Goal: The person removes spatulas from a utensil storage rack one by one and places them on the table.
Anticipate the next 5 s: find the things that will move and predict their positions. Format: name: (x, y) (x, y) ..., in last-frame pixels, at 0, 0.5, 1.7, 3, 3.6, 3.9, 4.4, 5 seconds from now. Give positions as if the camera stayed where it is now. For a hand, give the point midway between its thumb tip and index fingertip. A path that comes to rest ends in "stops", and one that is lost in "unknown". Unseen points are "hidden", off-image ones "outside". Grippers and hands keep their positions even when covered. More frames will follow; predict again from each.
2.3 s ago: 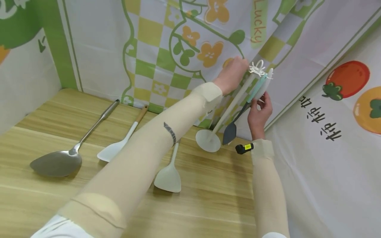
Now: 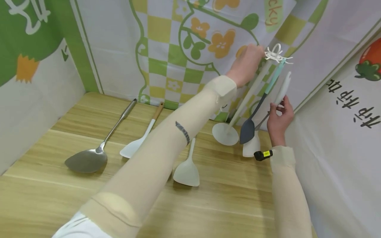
white spatula with steel shaft: (270, 112) (269, 121) (262, 136) (252, 150) (248, 153) stops
right hand: (271, 99) (270, 105) (262, 119) (246, 131) (241, 136) (240, 137) (240, 142) (240, 142)

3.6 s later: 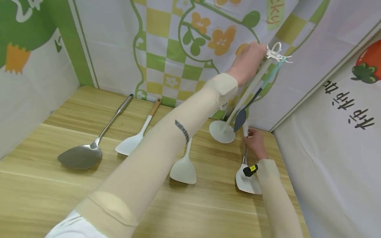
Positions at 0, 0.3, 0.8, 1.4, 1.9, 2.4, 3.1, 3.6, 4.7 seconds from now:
dark spatula with teal handle: (257, 94) (257, 94) (257, 94) (257, 94) (257, 94) (257, 94) (259, 93) (262, 91) (267, 93)
right hand: (238, 135) (238, 136) (237, 140) (237, 141) (246, 132) (250, 116) (254, 90) (253, 87) (258, 86)

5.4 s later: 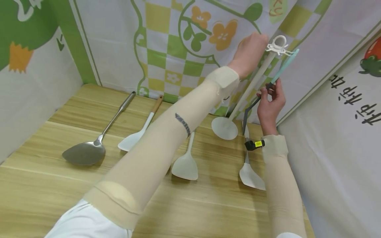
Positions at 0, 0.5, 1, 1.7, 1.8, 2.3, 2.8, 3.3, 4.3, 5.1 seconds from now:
dark spatula with teal handle: (267, 89) (269, 90) (272, 92) (278, 101) (279, 101) (282, 107) (281, 116) (284, 123) (286, 134) (283, 144)
right hand: (264, 82) (266, 83) (269, 85) (275, 92) (276, 93) (278, 98) (276, 107) (278, 113) (279, 125) (277, 136)

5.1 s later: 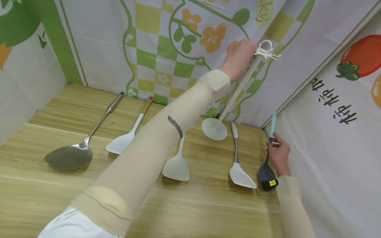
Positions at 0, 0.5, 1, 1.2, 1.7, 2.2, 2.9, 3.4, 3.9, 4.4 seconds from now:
dark spatula with teal handle: (270, 143) (265, 145) (264, 147) (262, 148) (261, 148) (260, 149) stops
right hand: (264, 135) (259, 136) (257, 139) (255, 140) (254, 141) (252, 141) (250, 143) (249, 144) (250, 144) (253, 140)

